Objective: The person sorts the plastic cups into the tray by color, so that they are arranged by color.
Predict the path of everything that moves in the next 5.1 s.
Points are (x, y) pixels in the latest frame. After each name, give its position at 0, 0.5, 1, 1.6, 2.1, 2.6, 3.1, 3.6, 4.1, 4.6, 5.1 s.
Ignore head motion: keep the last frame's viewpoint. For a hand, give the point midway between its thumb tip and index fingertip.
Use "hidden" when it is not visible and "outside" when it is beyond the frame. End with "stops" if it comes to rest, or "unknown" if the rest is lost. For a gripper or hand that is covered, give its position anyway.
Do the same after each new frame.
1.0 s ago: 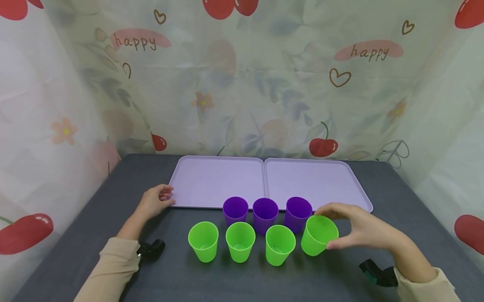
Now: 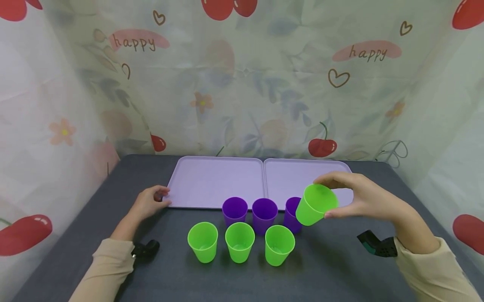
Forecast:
green plastic cup: (316, 204) (298, 190) (273, 179) (249, 176) (230, 174) (215, 174) (204, 178) (195, 183) (191, 188) stops
right hand: (317, 199) (298, 184) (274, 174) (249, 171) (229, 169) (214, 169) (203, 172) (195, 177) (191, 180) (191, 181) (193, 176)

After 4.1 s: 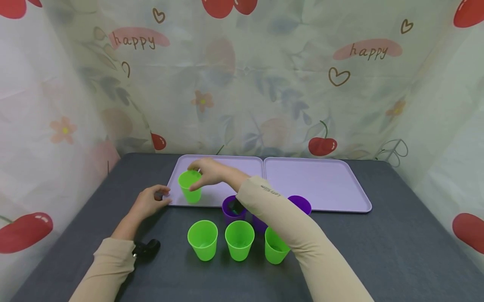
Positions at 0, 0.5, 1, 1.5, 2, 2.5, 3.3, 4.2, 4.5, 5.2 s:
green plastic cup: (276, 246) (276, 246) (276, 246) (276, 246) (276, 246) (276, 246) (276, 246) (278, 244) (278, 243) (282, 229)
right hand: (192, 179) (191, 180) (193, 174) (211, 172) (252, 184) (281, 205) (283, 232) (279, 234) (279, 234) (283, 221)

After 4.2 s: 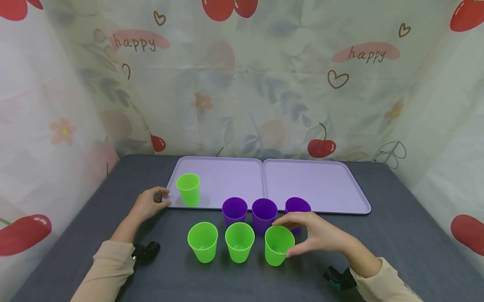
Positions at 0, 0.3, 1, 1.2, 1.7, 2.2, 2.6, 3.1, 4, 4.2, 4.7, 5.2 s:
green plastic cup: (278, 245) (278, 245) (282, 231) (283, 226) (285, 216) (282, 204) (274, 192) (263, 183) (239, 177) (235, 177) (226, 179) (220, 181)
right hand: (279, 236) (279, 235) (283, 222) (285, 217) (287, 206) (285, 195) (277, 182) (265, 175) (240, 169) (235, 168) (227, 170) (220, 172)

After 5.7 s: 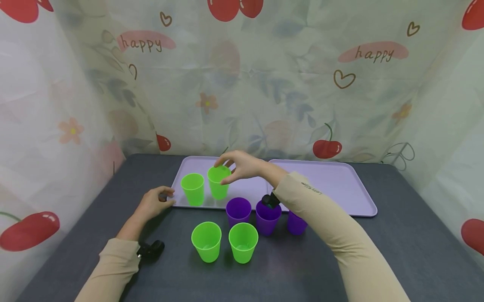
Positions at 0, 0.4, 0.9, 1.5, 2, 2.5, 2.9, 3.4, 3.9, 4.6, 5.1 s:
right hand: (220, 175) (218, 181) (217, 184) (217, 177) (229, 182) (244, 201) (249, 215) (248, 226) (246, 232) stops

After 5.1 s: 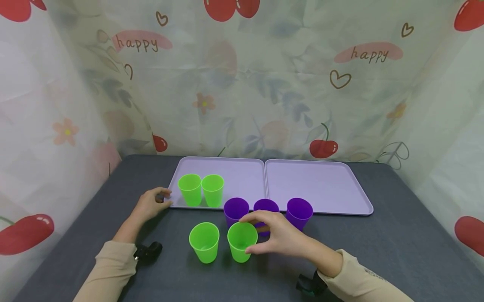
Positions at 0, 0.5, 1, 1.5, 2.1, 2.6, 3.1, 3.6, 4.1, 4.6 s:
green plastic cup: (242, 242) (246, 238) (253, 226) (261, 210) (263, 195) (261, 186) (256, 179) (250, 178) (245, 179) (242, 181)
right hand: (243, 233) (247, 230) (256, 217) (265, 202) (268, 187) (264, 178) (259, 171) (251, 168) (246, 169) (241, 172)

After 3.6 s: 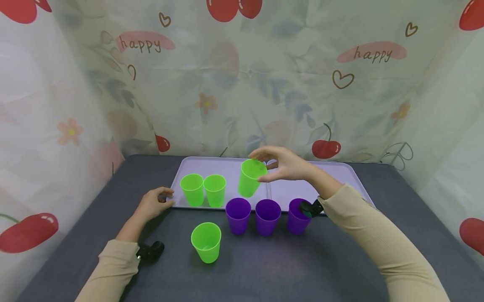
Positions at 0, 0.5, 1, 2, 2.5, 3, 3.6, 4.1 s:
green plastic cup: (252, 178) (247, 179) (244, 181) (240, 187) stops
right hand: (253, 169) (248, 170) (243, 172) (239, 180) (238, 181) (238, 177) (243, 175) (245, 188)

